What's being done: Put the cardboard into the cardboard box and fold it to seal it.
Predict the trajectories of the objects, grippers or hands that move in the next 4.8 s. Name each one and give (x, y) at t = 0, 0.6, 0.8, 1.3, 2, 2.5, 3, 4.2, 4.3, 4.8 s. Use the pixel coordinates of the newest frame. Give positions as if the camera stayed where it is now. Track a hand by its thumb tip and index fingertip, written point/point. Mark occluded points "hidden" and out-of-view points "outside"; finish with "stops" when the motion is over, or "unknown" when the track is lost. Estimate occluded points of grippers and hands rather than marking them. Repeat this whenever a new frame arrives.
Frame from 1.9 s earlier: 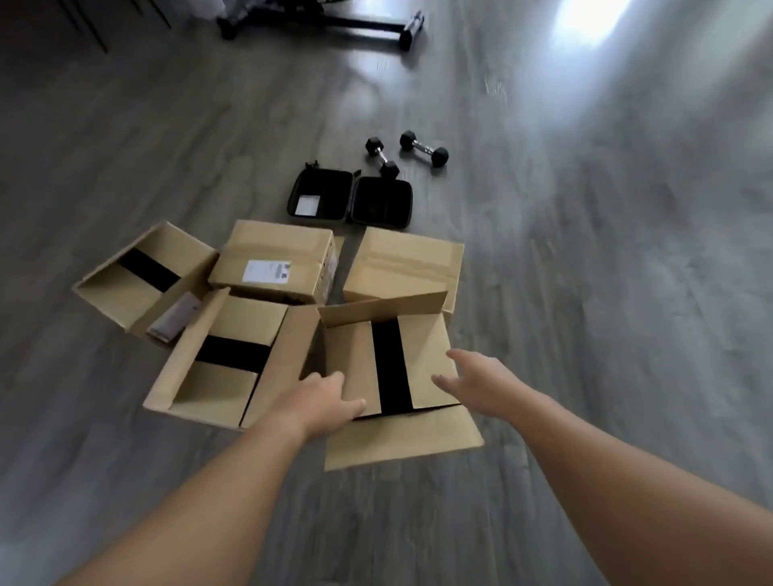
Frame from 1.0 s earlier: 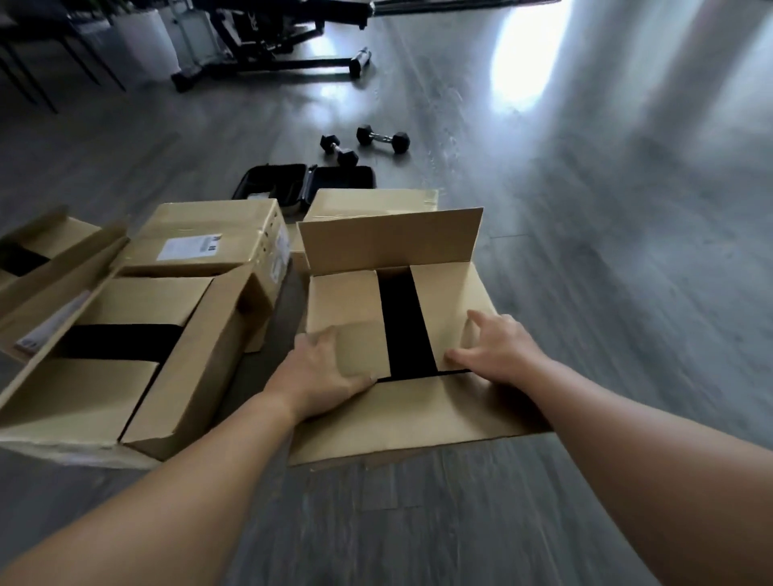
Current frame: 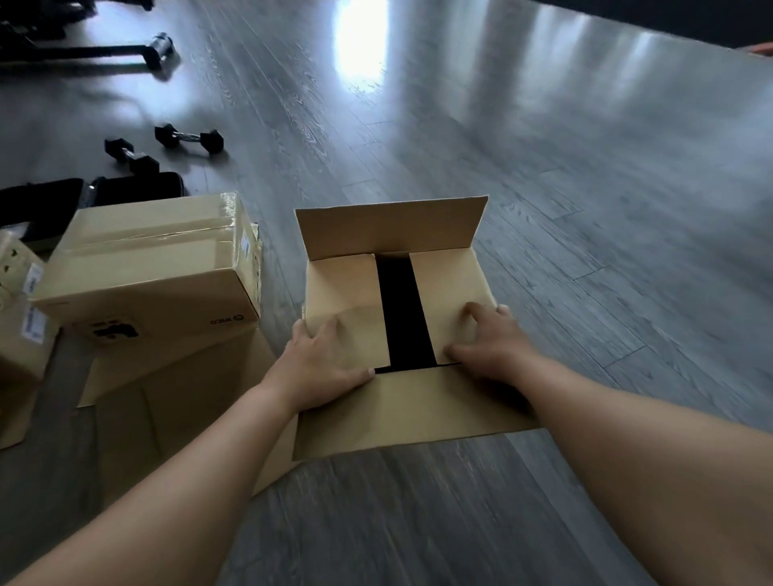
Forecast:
cardboard box marked 2/20: (402, 324) (396, 309) (396, 300) (403, 304) (411, 316) (423, 331) (469, 313) (456, 292) stops
stack of flat cardboard sheets: (187, 417) (187, 417) (187, 417) (187, 417) (187, 417) (187, 417) (187, 417) (174, 442) (167, 442) (178, 446)
left hand: (376, 372)/(340, 322) (375, 351)/(385, 324) (334, 325)/(338, 300) (337, 364)/(288, 319) (344, 398)/(309, 322) (339, 402)/(308, 319) (371, 378)/(332, 325) (134, 482)/(122, 480) (132, 481)/(118, 483) (124, 479)/(121, 482)
right hand: (447, 349)/(463, 318) (397, 347)/(401, 342) (421, 319)/(426, 316) (444, 348)/(482, 333) (390, 312)/(419, 271) (372, 282)/(387, 236) (345, 287)/(357, 249) (225, 425)/(235, 417) (216, 429)/(228, 422) (215, 415)/(227, 394)

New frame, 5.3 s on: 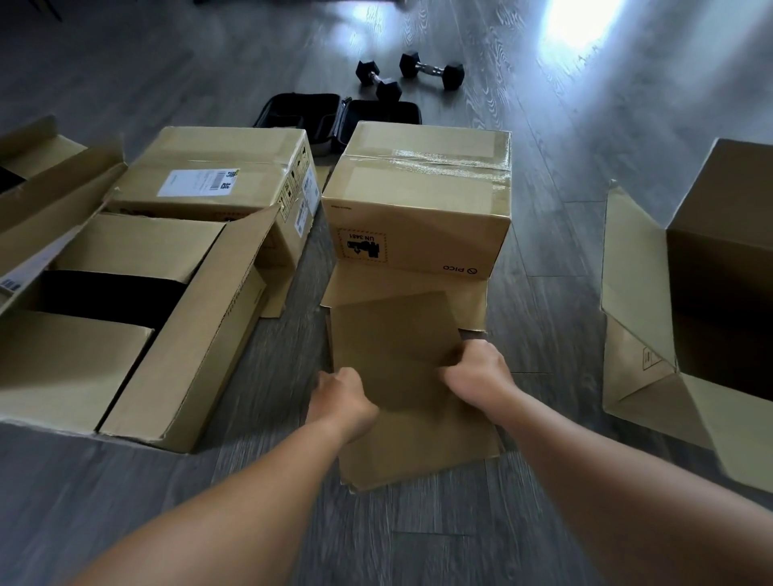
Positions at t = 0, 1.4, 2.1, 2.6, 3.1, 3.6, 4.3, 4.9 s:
cardboard box marked 2/20: (696, 324) (696, 324) (696, 324) (669, 329) (615, 314) (574, 295) (581, 291) (575, 293)
stack of flat cardboard sheets: (408, 389) outside outside outside outside outside outside hidden
left hand: (361, 404)/(355, 394) (698, 368)/(653, 316) (755, 434)/(738, 419) (732, 429)/(734, 380) (631, 394)/(649, 358) (563, 354)/(538, 351) (545, 343)/(597, 301) (533, 341)/(590, 322)
right hand: (444, 370)/(451, 358) outside (705, 383)/(720, 344) outside (703, 426)/(713, 384) (688, 396)/(704, 374) outside outside

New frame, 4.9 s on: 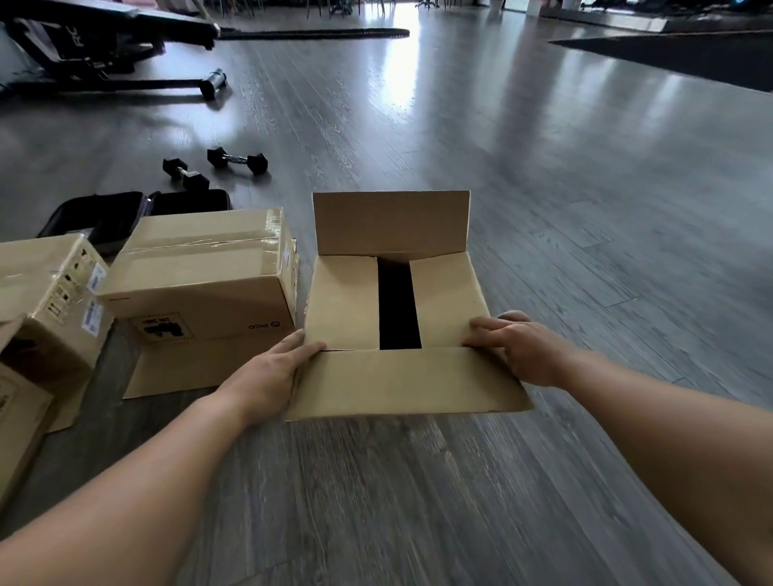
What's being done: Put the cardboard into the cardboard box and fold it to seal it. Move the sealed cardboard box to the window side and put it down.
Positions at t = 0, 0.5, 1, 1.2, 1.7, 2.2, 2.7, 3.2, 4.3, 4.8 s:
cardboard box marked 2/20: (397, 317) (395, 310) (400, 341) (402, 339) (419, 348) (417, 351) (414, 351) (359, 299) hidden hidden
left hand: (286, 369)/(328, 341) (301, 348)/(312, 339) (325, 363)/(327, 327) (328, 368)/(329, 328) (348, 370)/(339, 331) (363, 365)/(340, 333) (362, 357)/(334, 316) (321, 306)/(291, 269) unknown
right hand: (496, 347)/(461, 341) (480, 320)/(475, 308) (486, 330)/(478, 332) (482, 319)/(487, 307) (485, 297)/(505, 261) (472, 333)/(476, 315) (461, 333)/(476, 309) (415, 284)/(437, 255) unknown

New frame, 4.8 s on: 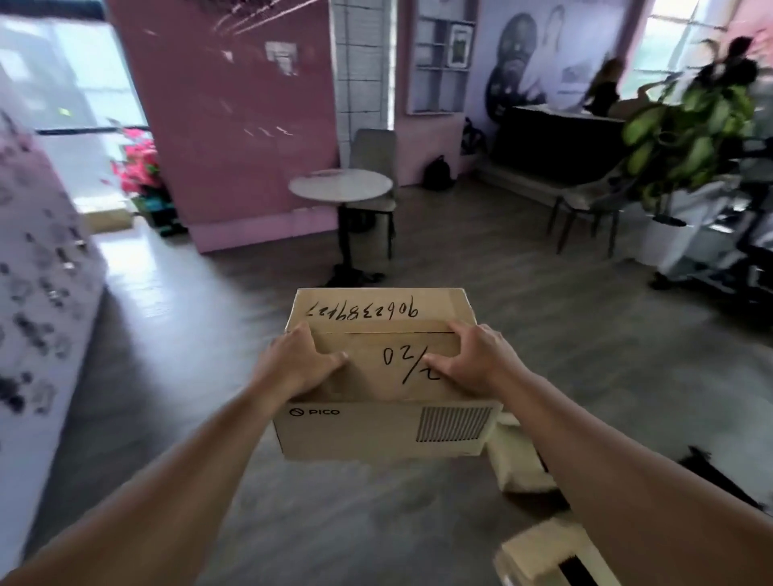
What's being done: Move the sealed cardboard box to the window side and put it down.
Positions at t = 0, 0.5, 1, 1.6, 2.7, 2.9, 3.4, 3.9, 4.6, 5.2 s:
cardboard box marked 2/20: (384, 369) (236, 245) (158, 185) (147, 153) (116, 129) (108, 129) (91, 121) (76, 120) (51, 131) (53, 159)
left hand: (349, 351)/(320, 329) (208, 252)/(188, 248) (144, 197)/(130, 197) (133, 163)/(123, 161) (105, 136)/(97, 137) (98, 135)/(90, 136) (83, 130)/(77, 131) (66, 126)/(60, 126) (42, 138)/(35, 139) (44, 167)/(37, 166)
right hand: (421, 355)/(441, 328) (262, 250)/(278, 237) (188, 196)/(201, 190) (164, 163)/(173, 161) (127, 135)/(133, 135) (120, 134)/(126, 134) (103, 127)/(109, 128) (85, 125)/(89, 125) (66, 138)/(69, 139) (68, 166)/(71, 166)

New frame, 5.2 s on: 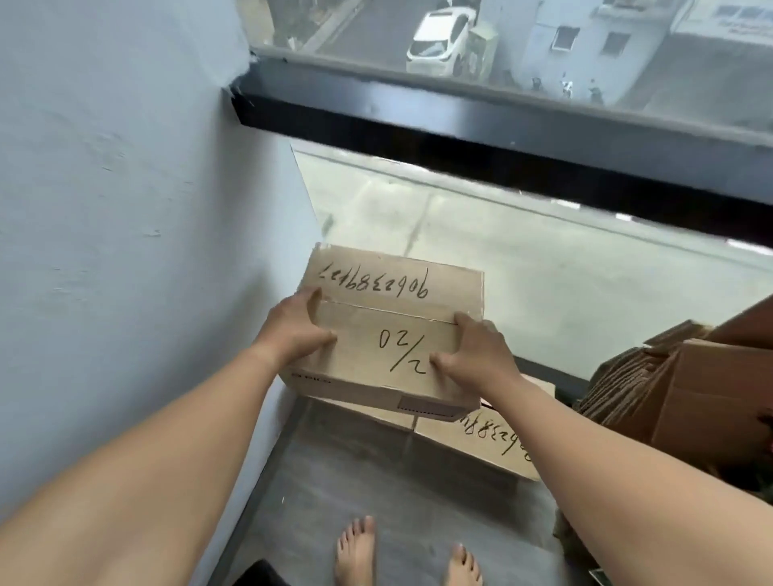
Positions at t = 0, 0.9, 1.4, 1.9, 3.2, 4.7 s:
cardboard box marked 2/20: (386, 332) (367, 356) (367, 351) (383, 361) hidden hidden
left hand: (336, 336)/(320, 288) (318, 367)/(319, 329) (327, 356)/(321, 327) (484, 317)/(457, 287) unknown
right hand: (432, 356)/(447, 330) (388, 385)/(412, 359) (410, 369)/(432, 350) (585, 326)/(598, 322) unknown

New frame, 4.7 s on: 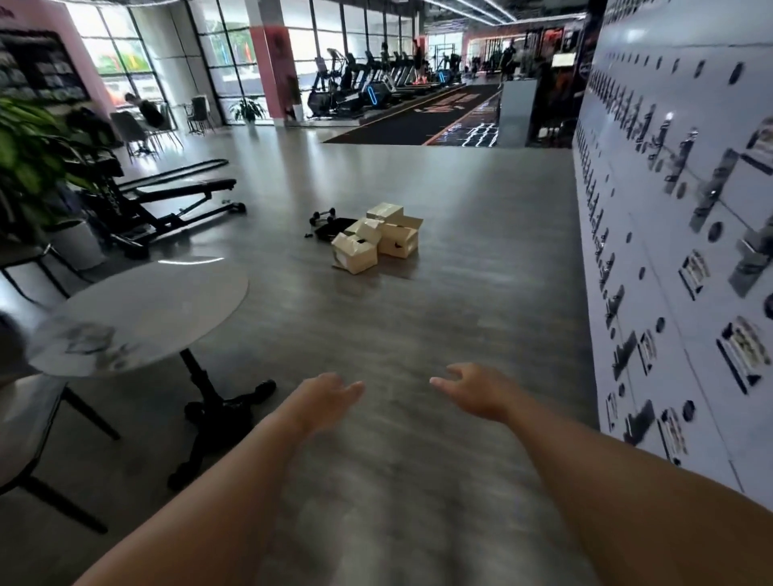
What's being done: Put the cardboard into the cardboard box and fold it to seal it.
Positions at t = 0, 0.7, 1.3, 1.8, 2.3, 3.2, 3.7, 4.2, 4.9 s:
left hand: (363, 374)/(348, 387) (398, 226)/(390, 239) (422, 179)/(416, 189) (425, 159)/(421, 166) (424, 149)/(420, 156) (410, 142)/(407, 148) (397, 152)/(392, 159) (388, 186)/(384, 192) (381, 213)/(378, 215)
right hand: (427, 373)/(447, 362) (428, 230)/(440, 236) (450, 180)/(456, 185) (450, 158)/(456, 164) (441, 148)/(443, 153) (422, 136)/(422, 140) (407, 145)/(406, 148) (396, 180)/(395, 184) (390, 206)/(391, 207)

